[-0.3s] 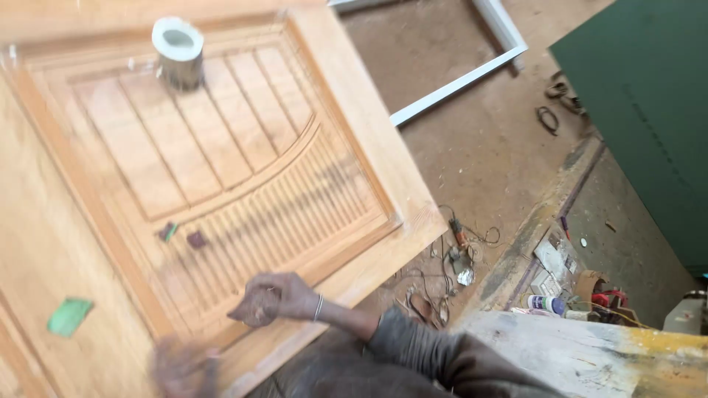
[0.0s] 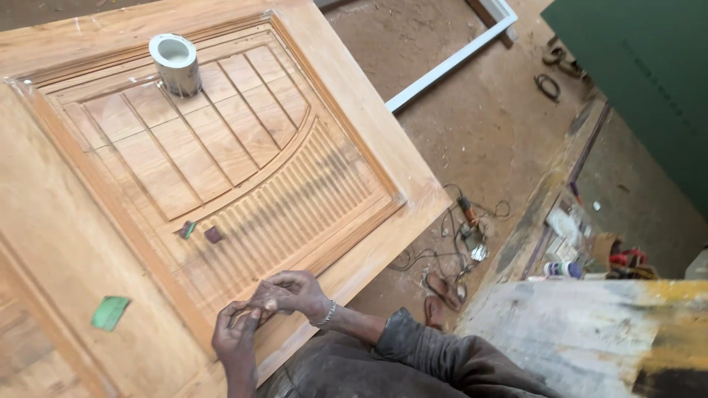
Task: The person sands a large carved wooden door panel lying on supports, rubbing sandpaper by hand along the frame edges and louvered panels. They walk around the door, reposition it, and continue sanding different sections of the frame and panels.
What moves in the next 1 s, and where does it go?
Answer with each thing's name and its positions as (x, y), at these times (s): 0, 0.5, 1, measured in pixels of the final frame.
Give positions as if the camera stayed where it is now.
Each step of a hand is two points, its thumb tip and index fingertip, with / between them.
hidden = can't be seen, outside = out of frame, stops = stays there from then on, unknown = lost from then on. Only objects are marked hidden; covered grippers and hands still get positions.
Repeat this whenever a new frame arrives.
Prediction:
small folded piece of brown sandpaper: (257, 308) (247, 320) (221, 319)
left hand: (256, 313)/(245, 302) (244, 329)/(240, 323) outside
right hand: (268, 308)/(259, 285) (258, 313)/(244, 305) (241, 309)/(217, 324)

